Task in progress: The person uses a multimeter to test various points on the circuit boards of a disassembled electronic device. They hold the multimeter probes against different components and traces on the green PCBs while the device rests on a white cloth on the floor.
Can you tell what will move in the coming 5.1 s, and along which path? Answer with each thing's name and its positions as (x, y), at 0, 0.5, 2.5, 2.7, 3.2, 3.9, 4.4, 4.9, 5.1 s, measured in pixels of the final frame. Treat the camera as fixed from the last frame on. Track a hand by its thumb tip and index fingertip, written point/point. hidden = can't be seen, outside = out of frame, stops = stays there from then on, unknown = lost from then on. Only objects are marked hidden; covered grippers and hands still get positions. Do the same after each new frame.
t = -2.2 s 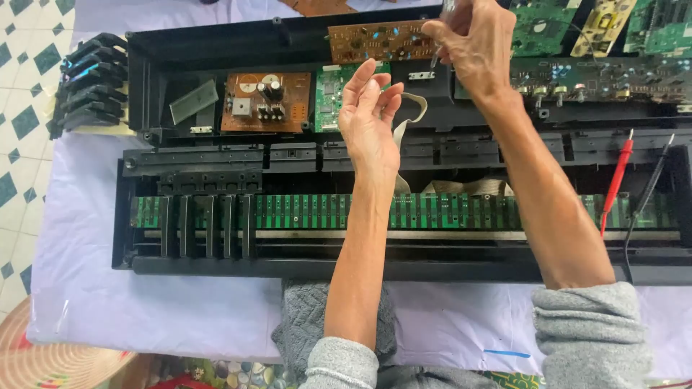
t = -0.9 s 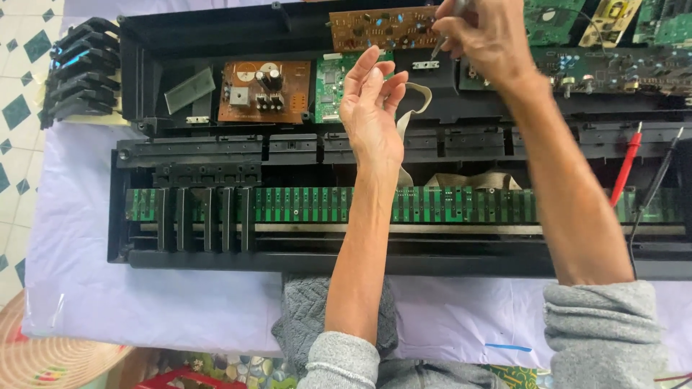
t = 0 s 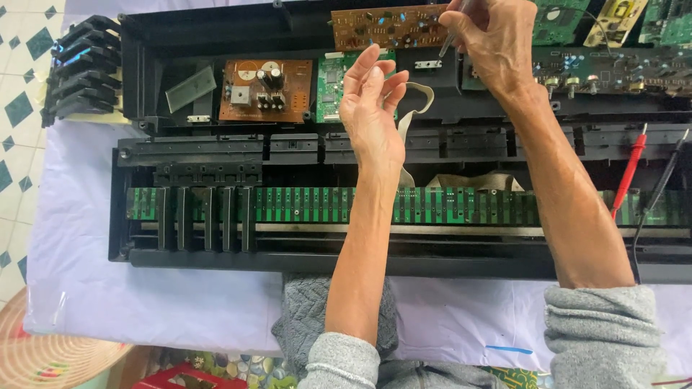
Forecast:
clear tester screwdriver with brass cap: (456, 22) (457, 18) (453, 21) (456, 20) (455, 23) (450, 20) (441, 13) (437, 19) (449, 14)
left hand: (378, 71)/(375, 51) (406, 134)/(388, 99) (414, 147)/(435, 102) (415, 147)/(436, 102) (415, 148)/(437, 101) (415, 148)/(438, 100) (423, 147)/(442, 101) stops
right hand: (439, 9)/(451, 18) (451, 19)/(451, 13) outside outside outside/(462, 5) outside/(456, 3) (440, 1)/outside (436, 8)/outside (451, 4)/outside

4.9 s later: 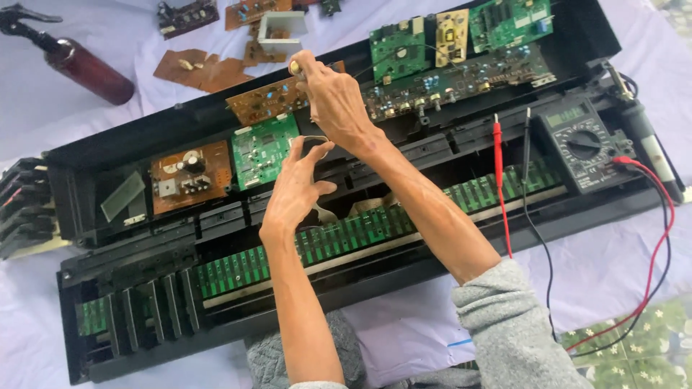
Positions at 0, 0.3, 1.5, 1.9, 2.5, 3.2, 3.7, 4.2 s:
clear tester screwdriver with brass cap: (303, 86) (312, 80) (511, 189) (511, 189) (505, 188) (499, 194) (532, 235) (522, 254)
left hand: (331, 188)/(333, 146) (332, 189)/(334, 145) (329, 190)/(333, 146) (330, 189)/(334, 147) (330, 189)/(334, 146) (340, 180)/(333, 146) (338, 164)/(329, 141) (333, 168)/(328, 137)
right hand: (300, 79)/(297, 67) (311, 72)/(310, 61) (504, 191)/(517, 171) (503, 194)/(516, 172) (498, 195)/(516, 171) (490, 207)/(508, 174) (548, 236)/(539, 221) (562, 273)/(554, 246)

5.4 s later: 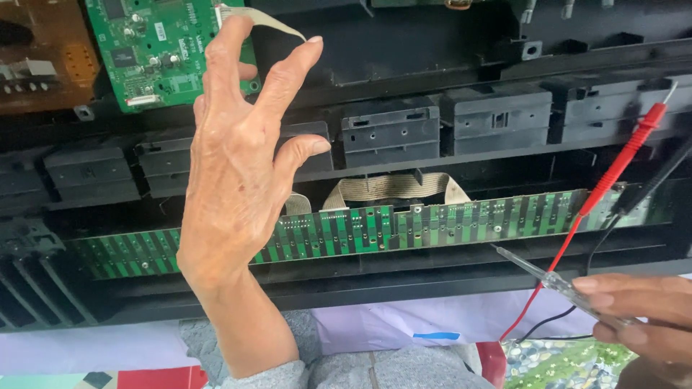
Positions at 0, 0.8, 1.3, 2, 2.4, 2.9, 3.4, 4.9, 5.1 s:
clear tester screwdriver with brass cap: (578, 296) (598, 319) (619, 303) (658, 272) outside outside (689, 353) (603, 303) (601, 300)
red multimeter probe: (625, 158) (625, 158) (625, 158) (625, 158) (651, 179) (655, 362) (493, 317) (487, 300) (485, 296)
left hand: (318, 136)/(316, 50) (422, 219)/(434, 198) (475, 238)/(546, 243) (552, 229)/(570, 228) (541, 243)/(592, 245) (624, 380)/outside (483, 307)/(484, 331) (460, 278)/(474, 304) (457, 276)/(473, 301)
right hand: (611, 352)/(624, 332) (638, 355)/(639, 324) unknown

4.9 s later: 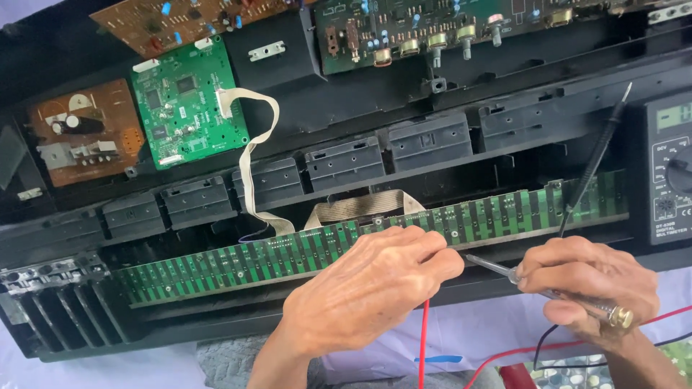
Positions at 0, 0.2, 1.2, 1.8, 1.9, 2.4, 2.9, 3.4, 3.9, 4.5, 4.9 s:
clear tester screwdriver with brass cap: (549, 289) (550, 287) (536, 290) (534, 288) (535, 287) (535, 284) (536, 285) (536, 284) (535, 287) (524, 276) (518, 307)
red multimeter probe: (427, 286) (426, 283) (429, 292) (435, 283) (435, 282) (428, 288) (431, 268) (435, 282) (434, 288) (428, 297) (428, 294)
left hand: (409, 272)/(419, 292) (406, 271)/(418, 289) (393, 272)/(428, 282) (401, 257)/(436, 269) (399, 258)/(436, 270) (397, 271)/(424, 288) (403, 267)/(435, 276) (415, 267)/(436, 289) (412, 285)/(435, 295) (411, 275)/(425, 297) (408, 273)/(423, 295)
right hand: (552, 312)/(527, 284) (550, 306)/(527, 283) (534, 314)/(513, 288) (526, 309)/(510, 287) (527, 308)/(511, 287) (524, 300)/(514, 283) (528, 306)/(514, 283) (527, 303)/(515, 283) (528, 308)/(515, 285) (499, 287)/(505, 276) (495, 333)/(502, 313)

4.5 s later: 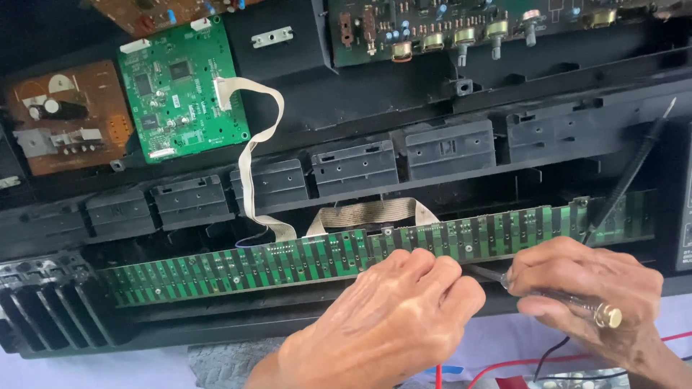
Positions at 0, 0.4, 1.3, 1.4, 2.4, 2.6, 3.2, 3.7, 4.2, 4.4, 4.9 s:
clear tester screwdriver with brass cap: (544, 294) (536, 326) (551, 304) (551, 302) (551, 311) (552, 310) (559, 307) (563, 304) (556, 299) (557, 301) (547, 305)
red multimeter probe: (441, 313) (441, 311) (448, 308) (451, 310) (448, 284) (447, 293) (460, 320) (449, 286) (437, 275) (430, 276) (438, 277)
left hand: (423, 287)/(438, 314) (419, 284)/(436, 311) (434, 281)/(445, 310) (437, 281)/(445, 313) outside/(441, 324) outside/(442, 321) (436, 319)/(459, 328) (431, 291)/(448, 301) (428, 278)/(433, 297) (433, 295)/(427, 303) (433, 285)/(439, 298)
right hand: (517, 304)/(521, 291) (510, 354)/(517, 331) (528, 311)/(528, 307) (528, 309)/(529, 303) (526, 319)/(529, 312) (530, 320)/(528, 311) (533, 313)/(533, 308) (532, 301)/(536, 301) (544, 304)/(524, 297) (549, 309)/(525, 299) (530, 322)/(514, 305)

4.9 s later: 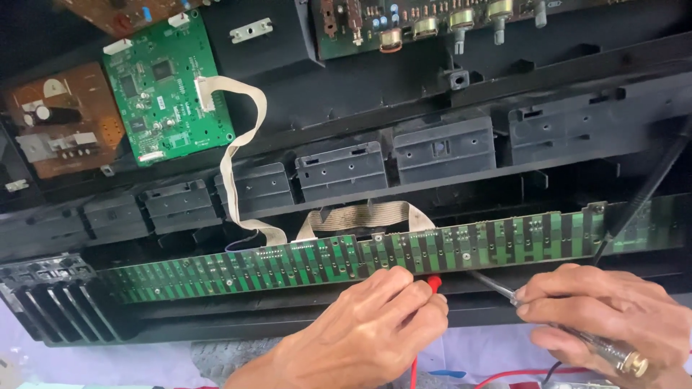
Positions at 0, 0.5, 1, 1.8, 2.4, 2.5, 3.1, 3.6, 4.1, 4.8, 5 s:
clear tester screwdriver with brass cap: (556, 319) (556, 321) (556, 323) (577, 323) (576, 323) (576, 323) (572, 321) (574, 319) (596, 324) (571, 323) (573, 326)
red multimeter probe: (431, 290) (423, 296) (422, 294) (442, 290) (444, 293) (445, 292) (449, 294) (458, 300) (459, 294) stops
left hand: (425, 299)/(432, 312) (420, 313)/(421, 323) (418, 298)/(422, 313) (444, 317)/(443, 313) (443, 315)/(445, 313) (444, 315)/(447, 314) (444, 314)/(450, 316) (459, 314)/(457, 323) (457, 311)/(457, 319) (459, 308)/(463, 310) (454, 307)/(458, 312)
right hand: (536, 337)/(520, 317) (543, 347)/(521, 319) (533, 340)/(519, 312) (568, 340)/(541, 311) (563, 336)/(542, 315) (562, 333)/(541, 315) (557, 332)/(536, 316) (561, 333)/(541, 317) (591, 335)/(560, 312) (554, 331)/(535, 321) (556, 331)/(535, 324)

